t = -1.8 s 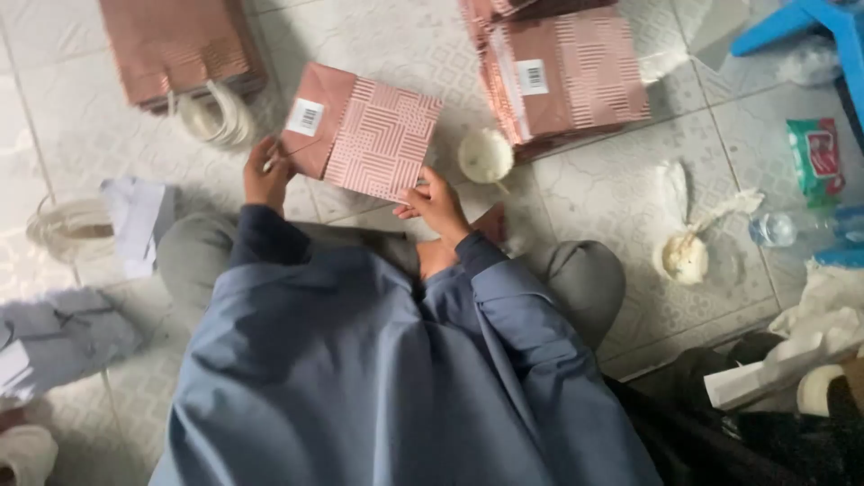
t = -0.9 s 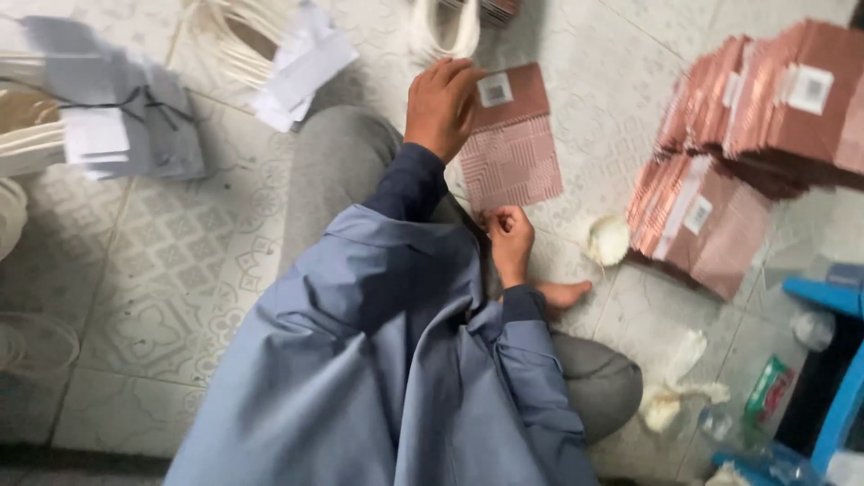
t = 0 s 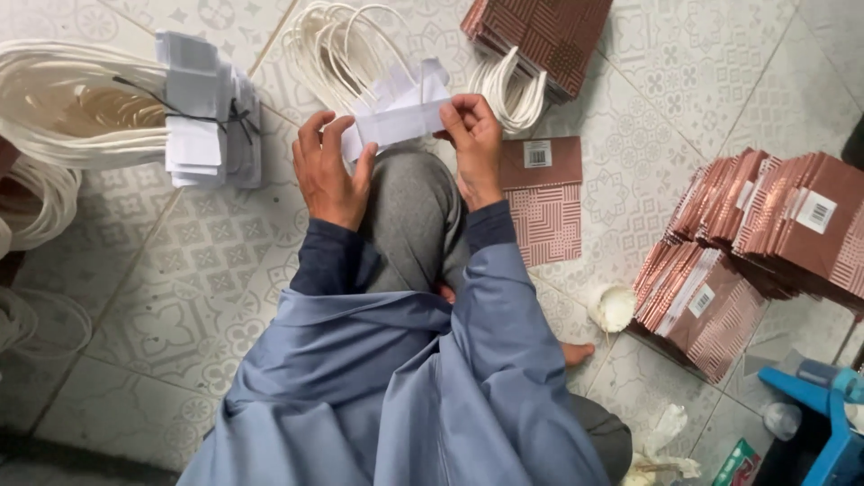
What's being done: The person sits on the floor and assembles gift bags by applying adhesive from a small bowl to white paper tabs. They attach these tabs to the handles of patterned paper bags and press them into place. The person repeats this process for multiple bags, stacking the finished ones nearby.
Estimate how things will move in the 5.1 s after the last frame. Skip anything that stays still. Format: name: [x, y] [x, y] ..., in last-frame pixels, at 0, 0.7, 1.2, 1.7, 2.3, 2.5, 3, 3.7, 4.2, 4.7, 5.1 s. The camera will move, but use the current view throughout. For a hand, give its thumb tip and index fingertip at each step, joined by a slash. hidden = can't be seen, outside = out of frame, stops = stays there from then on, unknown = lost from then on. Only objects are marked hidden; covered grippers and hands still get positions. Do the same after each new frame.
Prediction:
white cord handle with paper tab: [396, 111] [436, 127] [413, 102] [376, 56] [565, 215] [583, 242] [593, 265] [568, 252] [558, 250] stops
white cord handle with paper tab: hidden hidden [417, 109] [380, 65] [576, 226] [592, 254] [586, 269] [570, 272] [581, 281] stops
left hand: [373, 145]/[349, 122] [378, 143]/[372, 117] [372, 136]/[374, 123] [330, 120]/[306, 78] [547, 224]/[550, 207] [564, 246]/[566, 234] [572, 260]/[578, 253] [568, 254]/[563, 233] [610, 334]/[640, 283] [600, 334]/[624, 276] [592, 333]/[621, 280]
right hand: [445, 104]/[453, 102] [478, 130]/[483, 130] [457, 97]/[460, 98] [434, 56]/[440, 53] [599, 245]/[607, 239] [608, 284]/[628, 269] [580, 297]/[579, 298] [616, 348]/[628, 336] [629, 345]/[633, 334] [640, 339]/[645, 328] [634, 335]/[640, 325]

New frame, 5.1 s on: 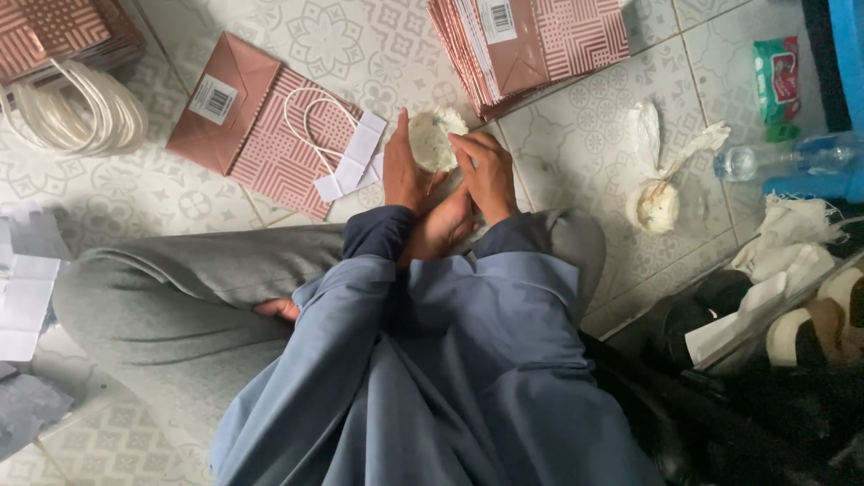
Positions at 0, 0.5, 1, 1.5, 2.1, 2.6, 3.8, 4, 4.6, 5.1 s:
small glue brush: [448, 139] [455, 137] [458, 134] [404, 142] [352, 189] [354, 181] [344, 199] [367, 182] stops
left hand: [448, 176]/[398, 113] [449, 175]/[399, 113] [449, 175]/[400, 115] [365, 199]/[335, 169] [353, 200]/[334, 179] [350, 200]/[330, 180] [349, 199]/[331, 180] [351, 198]/[331, 179] [331, 189]/[321, 169] [329, 189]/[317, 173]
right hand: [457, 148]/[448, 136] [463, 141]/[457, 129] [472, 137]/[466, 128] [428, 153]/[423, 138] [358, 204]/[349, 195] [361, 197]/[354, 186] [358, 204]/[346, 197] [372, 198]/[363, 192] [387, 196]/[378, 186] [378, 207]/[373, 195]

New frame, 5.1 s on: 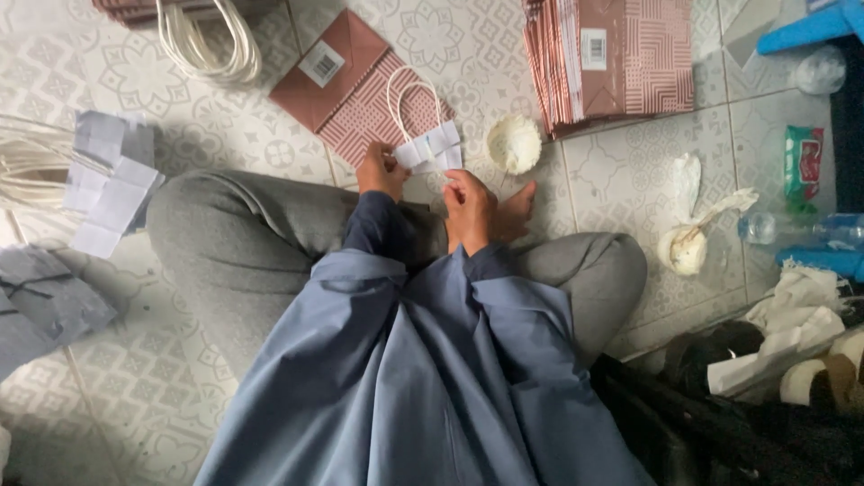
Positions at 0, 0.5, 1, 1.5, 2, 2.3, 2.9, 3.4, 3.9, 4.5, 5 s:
white cord handle with paper tab: [423, 131] [427, 140] [425, 135] [426, 135] [426, 134] [425, 134] [422, 133] [433, 106] [470, 67] stops
small glue brush: [437, 162] [431, 168] [434, 164] [441, 170] [444, 165] [423, 179] [440, 167] [544, 141] [522, 136] [513, 140] [513, 143]
left hand: [396, 164]/[389, 147] [399, 168]/[391, 149] [394, 166]/[393, 149] [392, 164]/[393, 147] [392, 165]/[393, 147] [391, 164]/[392, 147] [390, 166]/[390, 148] [404, 143]/[401, 123] [468, 150]/[473, 95] [514, 167]/[489, 99] [516, 165]/[488, 99]
right hand: [446, 188]/[446, 174] [445, 187]/[447, 179] [450, 183]/[453, 175] [453, 186]/[459, 175] [456, 183]/[462, 171] [429, 196]/[432, 181] [450, 186]/[449, 183] [560, 162]/[558, 155] [533, 149]/[533, 148] [521, 149]/[519, 152] [526, 151]/[524, 150]

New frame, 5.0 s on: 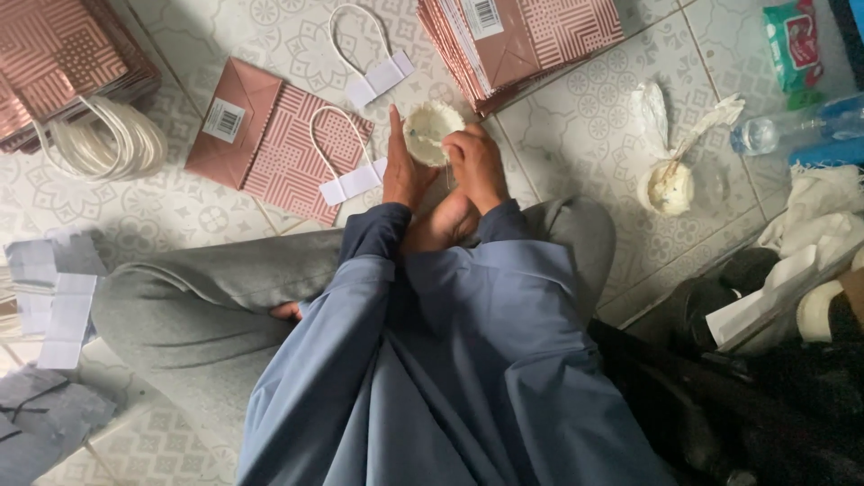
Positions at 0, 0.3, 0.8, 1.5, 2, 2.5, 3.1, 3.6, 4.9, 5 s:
small glue brush: [432, 142] [447, 139] [373, 199] [393, 189] [360, 197] [366, 192] [359, 195] [362, 194] [345, 207] [348, 204]
left hand: [446, 161]/[388, 108] [420, 178]/[386, 105] [336, 200]/[323, 179] stops
right hand: [448, 146]/[445, 146] [473, 154]/[468, 147] [393, 212]/[391, 198] [417, 195]/[421, 193] [380, 208]/[376, 208] [378, 207]/[375, 210] [373, 212]/[366, 201] [379, 209]/[376, 207] [367, 215]/[360, 213] [369, 214]/[363, 212]

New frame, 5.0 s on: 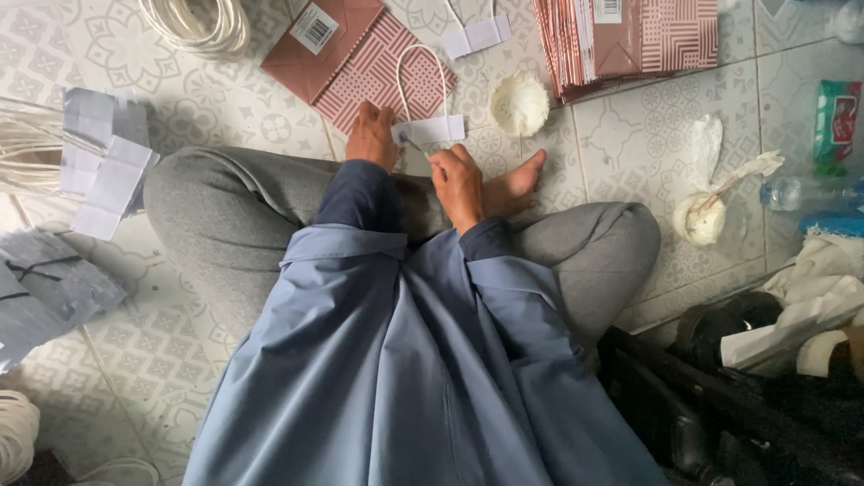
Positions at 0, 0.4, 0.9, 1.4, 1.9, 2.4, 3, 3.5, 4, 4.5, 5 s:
white cord handle with paper tab: [427, 115] [426, 115] [425, 114] [425, 115] [422, 111] [423, 112] [426, 108] [423, 108] [441, 96] [519, 84] [422, 143]
small glue brush: [419, 149] [434, 147] [462, 139] [468, 143] [466, 132] [468, 133] [472, 125] [523, 119] hidden hidden hidden
left hand: [392, 143]/[390, 121] [393, 145]/[390, 121] [391, 146]/[389, 122] [390, 145]/[390, 123] [392, 144]/[388, 121] [390, 144]/[389, 124] [391, 144]/[389, 123] [392, 146]/[386, 123] [392, 146]/[384, 122] [400, 147]/[394, 91] [379, 114]/[380, 93]
right hand: [436, 164]/[432, 160] [441, 164]/[440, 160] [466, 160]/[463, 160] [488, 158]/[503, 152] [477, 149]/[471, 145] [478, 146]/[474, 144] [497, 150]/[534, 148] [548, 126]/[552, 111] [470, 68]/[453, 87] [537, 112]/[533, 106] [455, 147]/[449, 140]

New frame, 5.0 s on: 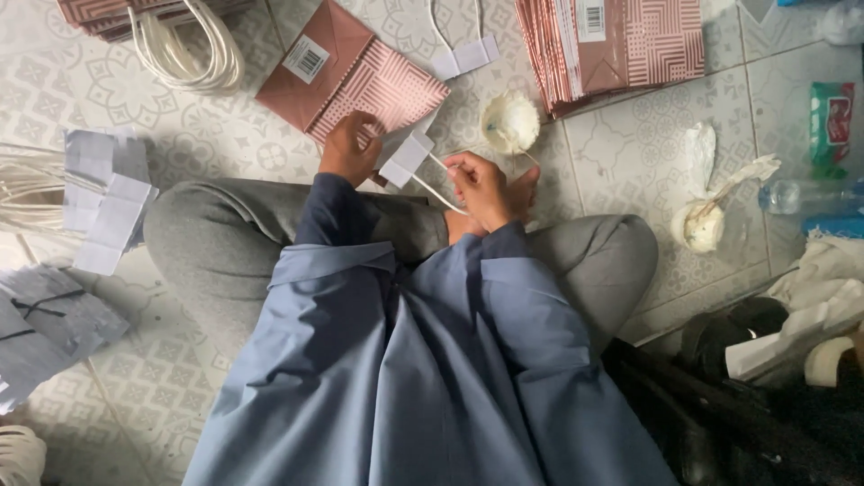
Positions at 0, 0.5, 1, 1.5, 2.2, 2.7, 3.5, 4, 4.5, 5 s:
white cord handle with paper tab: [417, 167] [478, 136] [457, 127] [445, 163] [408, 150] [408, 151] [412, 152] stops
left hand: [375, 140]/[375, 120] [367, 142]/[370, 133] [367, 135]/[386, 124] [355, 138]/[380, 119] [367, 145]/[393, 128] [374, 148]/[397, 130] [377, 151]/[401, 132] [379, 148]/[402, 131] [383, 152]/[404, 135] [387, 160]/[412, 138]
right hand: [451, 170]/[444, 164] [458, 152]/[451, 149] [431, 133]/[431, 135] [453, 163]/[454, 155] [439, 146]/[438, 140] stops

